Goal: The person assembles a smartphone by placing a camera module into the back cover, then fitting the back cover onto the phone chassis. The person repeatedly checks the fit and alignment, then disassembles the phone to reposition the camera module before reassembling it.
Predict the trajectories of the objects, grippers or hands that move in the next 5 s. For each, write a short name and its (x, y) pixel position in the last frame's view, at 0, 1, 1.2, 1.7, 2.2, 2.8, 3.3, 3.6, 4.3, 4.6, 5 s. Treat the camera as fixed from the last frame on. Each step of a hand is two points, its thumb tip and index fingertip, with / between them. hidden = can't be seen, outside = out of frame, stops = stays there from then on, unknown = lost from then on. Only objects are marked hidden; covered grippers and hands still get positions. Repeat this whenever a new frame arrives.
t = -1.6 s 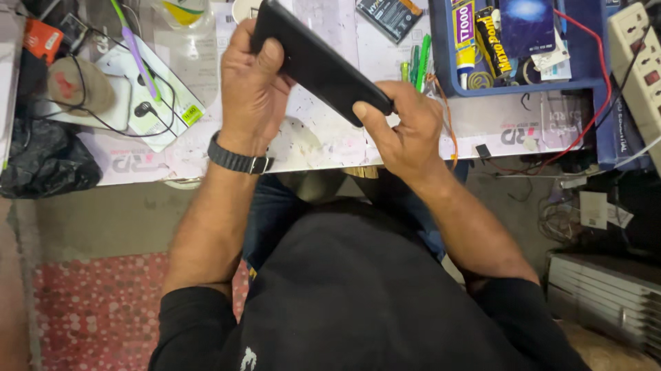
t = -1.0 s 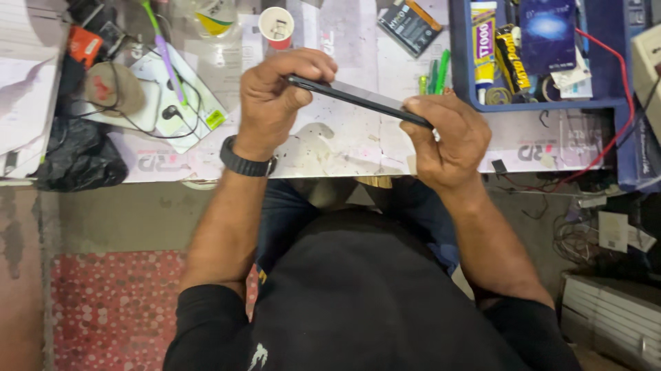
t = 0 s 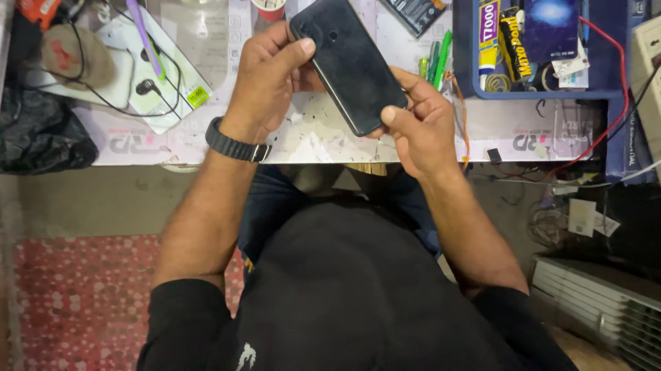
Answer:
black smartphone chassis: (348, 66) (341, 55) (342, 56) (340, 58) (340, 56) (346, 42) (344, 44) (337, 35) (318, 40) (340, 42) (338, 42)
black phone back cover: (348, 66) (341, 55) (342, 56) (339, 58) (338, 56) (346, 42) (344, 44) (335, 35) hidden hidden hidden
left hand: (308, 43)/(316, 39) (324, 50)/(322, 37) (319, 45)/(323, 45) (334, 64)/(325, 42) (332, 63)/(325, 44) (310, 35)/(322, 45) (317, 40)/(326, 33) (321, 39)/(320, 11) (316, 47)/(326, 37) (326, 50)/(330, 47) (323, 52)/(326, 49)
right hand: (385, 111)/(380, 72) (370, 115)/(371, 69) (368, 115)/(370, 72) (360, 125)/(367, 81) (360, 124)/(367, 84) (382, 100)/(373, 73) (375, 108)/(372, 80) (365, 105)/(367, 74) (342, 106)/(364, 61) (366, 63)/(359, 59) (369, 62)/(358, 55)

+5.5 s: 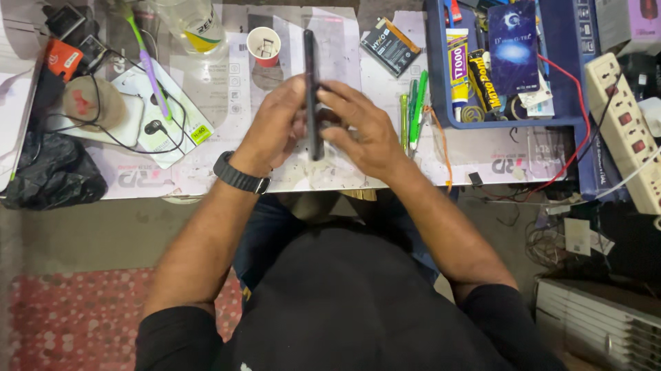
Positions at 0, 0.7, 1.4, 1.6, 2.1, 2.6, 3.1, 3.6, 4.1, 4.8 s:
black smartphone chassis: (312, 95) (329, 111) (313, 97) (314, 98) (316, 98) (317, 101) (318, 103) (319, 103) (320, 102) (299, 87)
black phone back cover: (310, 95) (329, 111) (313, 97) (314, 98) (316, 98) (317, 101) (318, 103) (319, 103) (320, 102) (299, 87)
left hand: (300, 81)/(320, 76) (297, 77)/(341, 95) (247, 60)/(332, 72) (242, 62)/(331, 76) (242, 62)/(330, 65) (252, 61)/(331, 68) (257, 63)/(333, 68) (257, 62)/(333, 66) (260, 64)/(335, 72) (270, 67)/(286, 44)
right hand: (324, 133)/(324, 96) (338, 89)/(343, 69) (352, 78)/(326, 84) (353, 78)/(326, 83) (352, 80)/(328, 87) (352, 81)/(330, 81) (356, 82)/(333, 78) (355, 81)/(332, 78) (356, 80)/(333, 79) (331, 115)/(323, 105)

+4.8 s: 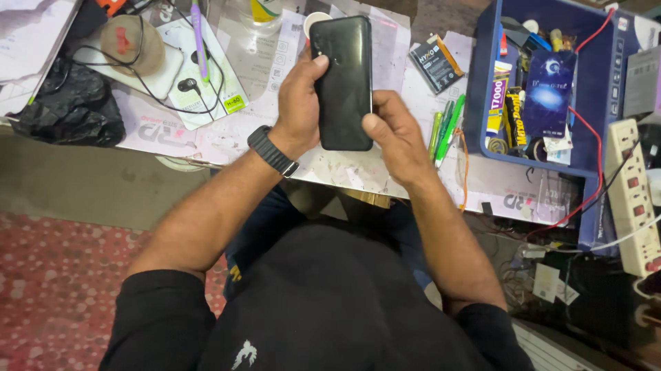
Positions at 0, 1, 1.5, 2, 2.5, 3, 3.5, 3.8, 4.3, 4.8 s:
black smartphone chassis: (343, 83) (385, 117) (376, 115) (386, 109) (408, 99) (402, 107) (379, 121) (386, 121) (383, 132) (381, 141)
black phone back cover: (343, 83) (383, 117) (373, 116) (371, 116) (359, 109) (338, 94) (319, 82) (319, 82) (329, 83) (351, 88)
black camera module plate: hidden hidden hidden hidden (405, 59) (400, 67) (373, 87) (384, 86) (381, 99) (378, 105)
left hand: (322, 57)/(340, 38) (368, 110)/(356, 56) (366, 108)/(355, 56) (360, 107)/(359, 51) (334, 86)/(352, 50) (315, 73)/(321, 49) (292, 63)/(295, 36) (292, 61)/(295, 37) (306, 61)/(307, 39) (330, 69)/(330, 46)
right hand: (368, 118)/(360, 106) (391, 147)/(379, 93) (377, 149)/(373, 92) (392, 137)/(381, 86) (429, 121)/(394, 89) (429, 121)/(393, 93) (397, 131)/(393, 100) (402, 127)/(401, 96) (403, 134)/(418, 104) (379, 120)/(388, 100)

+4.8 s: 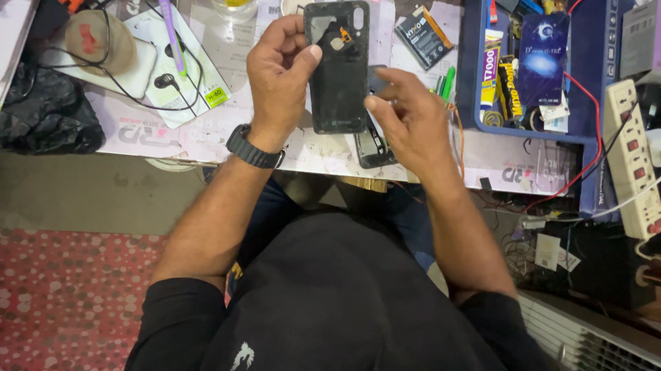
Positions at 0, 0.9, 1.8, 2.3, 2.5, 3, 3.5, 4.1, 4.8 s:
black phone back cover: (338, 68) (241, 82) (260, 86) stops
black camera module plate: (377, 78) (377, 78) (377, 78) (362, 82) (364, 82) (367, 84) (374, 78) (399, 111) (387, 113)
left hand: (314, 50)/(313, 25) (228, 40)/(227, 39) (333, 95)/(328, 71) (354, 102)/(351, 67) (360, 90)/(355, 71) (358, 97)/(353, 75) (364, 100)/(358, 55) (365, 122)/(380, 92) (359, 115)/(368, 103)
right hand: (369, 101)/(378, 78) (382, 102)/(369, 74) (386, 90)/(379, 82) (385, 87)/(379, 75) (390, 83)/(383, 78) (381, 87)/(385, 79) (384, 88)/(393, 78) (405, 131)/(419, 132) (396, 136)/(407, 139)

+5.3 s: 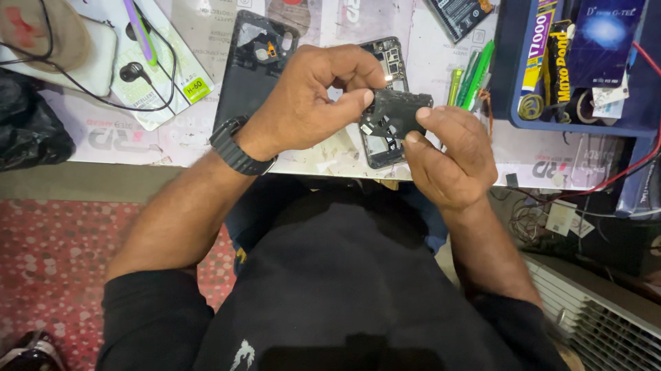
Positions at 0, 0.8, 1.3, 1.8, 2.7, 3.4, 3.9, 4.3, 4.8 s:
black camera module plate: (396, 114) (400, 116) (400, 119) (398, 117) (394, 95) (397, 91) stops
left hand: (368, 99)/(378, 86) (367, 93)/(383, 92) (369, 96)/(384, 92) (366, 97)/(382, 89) (359, 95)/(373, 85) (358, 85)/(377, 77) (363, 90)/(372, 82) (358, 92)/(370, 86) (359, 94)/(373, 83)
right hand: (403, 131)/(415, 140) (410, 132)/(424, 139) (410, 134)/(424, 146) (407, 133)/(422, 141) (409, 112)/(425, 86) (412, 105)/(431, 82) (413, 104)/(425, 85) (414, 103)/(422, 94) (413, 105)/(424, 98)

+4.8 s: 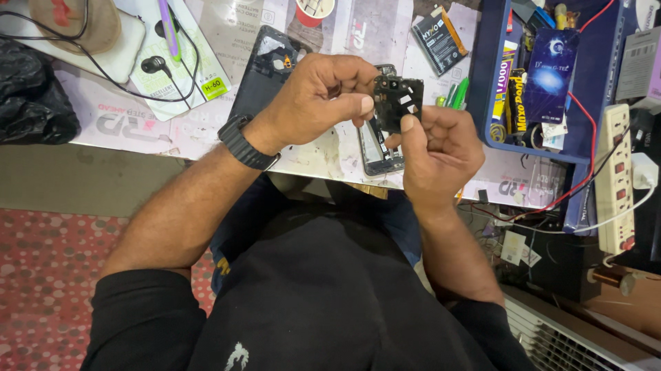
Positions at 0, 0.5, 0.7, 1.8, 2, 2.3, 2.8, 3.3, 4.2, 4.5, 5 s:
left hand: (368, 104)/(379, 96) (375, 103)/(383, 90) (374, 101)/(382, 88) (372, 102)/(378, 89) (376, 107)/(379, 88) (371, 99)/(378, 86) (359, 88)/(376, 92) (370, 100)/(371, 100) stops
right hand: (410, 118)/(420, 113) (399, 118)/(414, 114) (401, 117)/(417, 113) (402, 114)/(417, 111) (399, 115)/(417, 110) (400, 113)/(416, 110) (408, 109)/(418, 108) (413, 101)/(410, 97) (412, 108)/(419, 106) stops

